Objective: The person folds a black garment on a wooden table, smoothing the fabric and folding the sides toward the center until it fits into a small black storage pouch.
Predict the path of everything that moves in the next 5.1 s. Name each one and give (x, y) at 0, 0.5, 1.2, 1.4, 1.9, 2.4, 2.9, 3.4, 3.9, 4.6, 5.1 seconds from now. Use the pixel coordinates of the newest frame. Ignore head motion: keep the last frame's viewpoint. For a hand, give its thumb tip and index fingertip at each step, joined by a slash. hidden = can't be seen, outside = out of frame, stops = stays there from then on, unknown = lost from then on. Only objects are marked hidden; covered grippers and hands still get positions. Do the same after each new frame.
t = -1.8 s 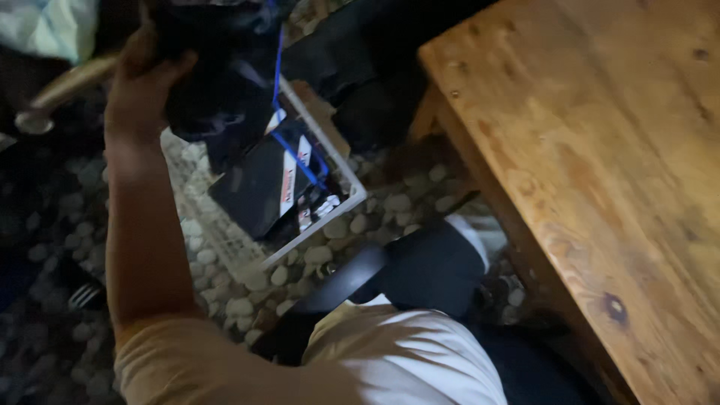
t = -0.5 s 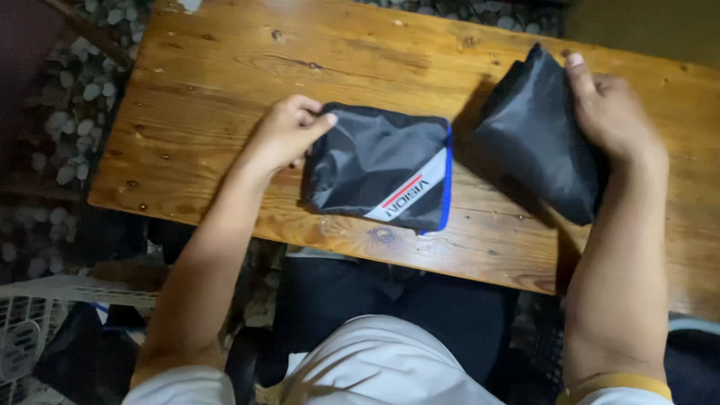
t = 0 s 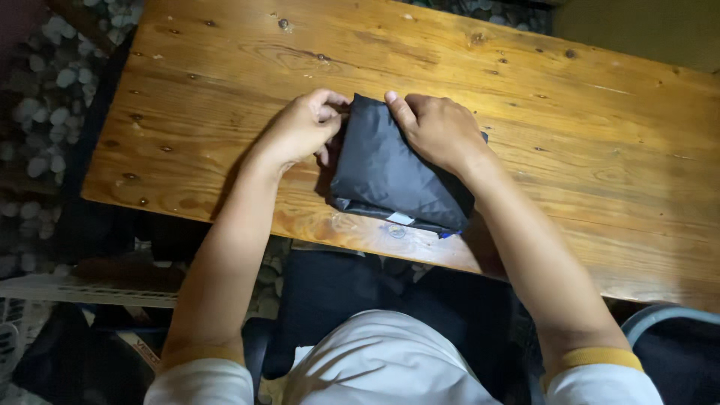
black pouch with blue zipper: (388, 214) (377, 161) (385, 119) (395, 123) (421, 116) (415, 61) (377, 91) (439, 15) outside outside outside
folded black garment: (396, 161) (475, 133) (560, 148) (569, 144) (563, 149) (565, 144) (556, 133) (517, 132) (500, 125) (481, 128) (501, 157)
left hand: (343, 121)/(345, 103) (339, 110)/(337, 101) (472, 130)/(465, 94) (459, 92)/(464, 82) (452, 50)/(455, 34) (458, 44)/(457, 41) (439, 48)/(434, 41) (471, 17)/(454, 19) (499, 33)/(480, 42) (503, 53)/(496, 52) (544, 130)/(550, 102)
right hand: (390, 96)/(403, 125) (497, 52)/(506, 104) (632, 85)/(591, 119) (615, 109)/(601, 127) (590, 119)/(601, 135) (589, 116)/(593, 119) (578, 119)/(602, 101) (535, 128)/(563, 100) (499, 136)/(535, 93) (476, 126)/(497, 85) (517, 107)/(535, 76)

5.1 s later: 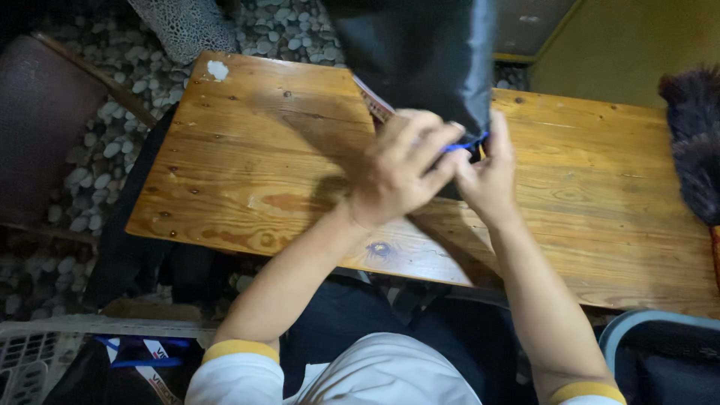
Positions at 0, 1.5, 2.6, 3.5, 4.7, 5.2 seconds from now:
black pouch with blue zipper: (419, 62) (450, 144) (442, 157) (446, 160) (432, 159) (434, 160)
left hand: (463, 150)/(461, 131) (420, 170)/(399, 113) (414, 177)/(397, 140) (418, 176)/(409, 141) (419, 176)/(409, 142) (419, 181)/(407, 151)
right hand: (463, 141)/(468, 117) (458, 177)/(473, 139) (445, 177)/(458, 146) (448, 173)/(453, 154) (457, 174)/(470, 140) (458, 177)/(468, 142)

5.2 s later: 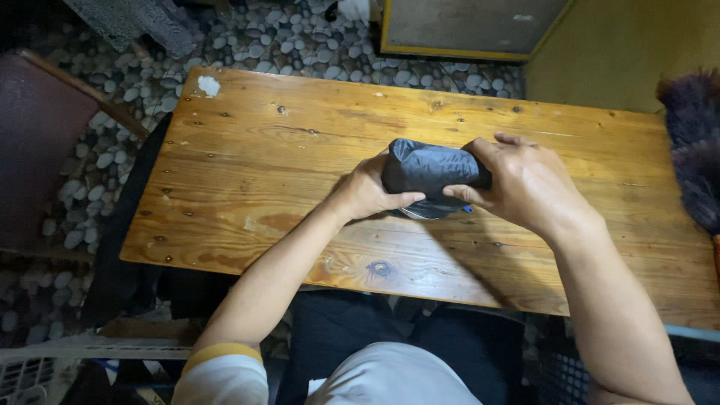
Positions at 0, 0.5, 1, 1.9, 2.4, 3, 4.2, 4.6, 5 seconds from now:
black pouch with blue zipper: (433, 178) (438, 166) (407, 128) (380, 141) (451, 206) (454, 207) (451, 202) (447, 203) (444, 203)
folded black garment: hidden hidden hidden hidden (452, 168) (472, 174) hidden hidden hidden
left hand: (419, 199)/(406, 167) (419, 179)/(401, 155) (390, 147)/(379, 130) (355, 161)/(390, 149) (449, 200)/(444, 140) (432, 179)/(430, 171) (437, 190)/(435, 170) (436, 185)/(430, 173) (437, 182)/(428, 173)
right hand: (458, 196)/(468, 159) (457, 194)/(468, 141) (440, 171)/(460, 139) (419, 156)/(444, 130) (475, 194)/(460, 158) (477, 197)/(470, 164) (471, 181)/(474, 174) (470, 181)/(473, 177) (459, 178)/(469, 177)

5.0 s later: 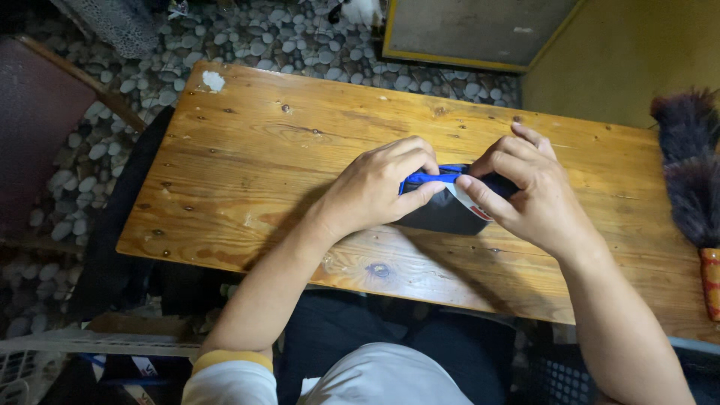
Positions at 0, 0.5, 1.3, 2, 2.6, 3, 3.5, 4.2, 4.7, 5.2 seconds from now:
left hand: (442, 186)/(432, 176) (440, 187)/(432, 178) (439, 186)/(435, 169) (429, 192)/(423, 169) (429, 190)/(423, 173) (429, 188)/(422, 178) (427, 193)/(423, 183) (428, 188)/(423, 173) (431, 195)/(417, 179) (426, 195)/(420, 185)
right hand: (462, 183)/(472, 182) (461, 182)/(463, 173) (458, 181)/(456, 171) (457, 181)/(457, 170) (456, 182)/(452, 167) (456, 186)/(457, 175) (452, 193)/(461, 165) (449, 191)/(453, 176) (449, 193)/(454, 178) (434, 190)/(432, 174)

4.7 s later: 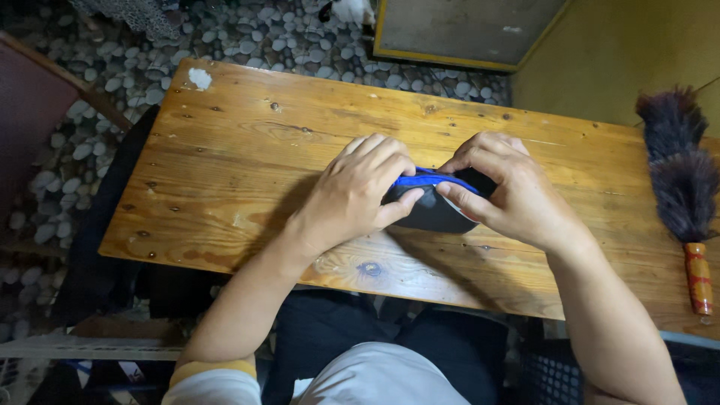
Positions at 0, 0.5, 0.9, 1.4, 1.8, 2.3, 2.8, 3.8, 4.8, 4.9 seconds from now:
black pouch with blue zipper: (433, 206) (434, 207) (434, 207) (433, 206) (480, 183) (477, 186) (477, 196) (428, 211) (421, 205) (423, 207)
folded black garment: hidden hidden hidden hidden (506, 176) (506, 171) (495, 181) hidden (448, 178) (448, 181)
left hand: (422, 193)/(407, 177) (417, 193)/(410, 182) (415, 188)/(412, 157) (414, 181)/(409, 173) (408, 193)/(402, 160) (407, 191)/(408, 174) (406, 187)/(402, 182) (416, 188)/(404, 174) (385, 183)/(376, 179) (389, 187)/(383, 169)
right hand: (440, 190)/(445, 175) (425, 188)/(422, 172) (424, 186)/(424, 176) (420, 187)/(426, 162) (377, 208)/(388, 185) (386, 194)/(384, 186) (391, 187)/(396, 180) (402, 171)/(415, 170) (443, 218)/(450, 161) (456, 212)/(460, 171)

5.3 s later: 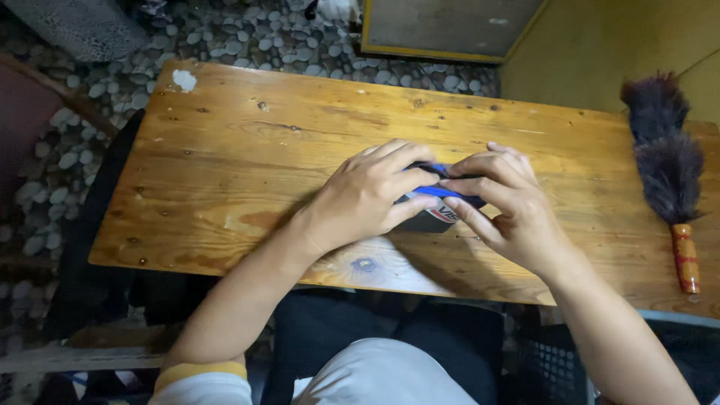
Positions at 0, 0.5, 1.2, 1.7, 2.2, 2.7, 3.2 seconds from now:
black pouch with blue zipper: (436, 207) (445, 205) (457, 206) stops
folded black garment: (444, 176) (453, 180) (468, 184) (472, 184) (468, 187) hidden hidden
left hand: (436, 203)/(435, 179) (434, 202)/(430, 188) (456, 206)/(458, 178) (454, 201)/(444, 190) (455, 207)/(437, 203) (452, 199)/(444, 196) (452, 200)/(439, 199)
right hand: (450, 203)/(443, 188) (472, 206)/(474, 183) (472, 208)/(469, 199) (481, 205)/(491, 179) (479, 202)/(486, 205) (471, 196)/(483, 204) (472, 200)/(477, 191)

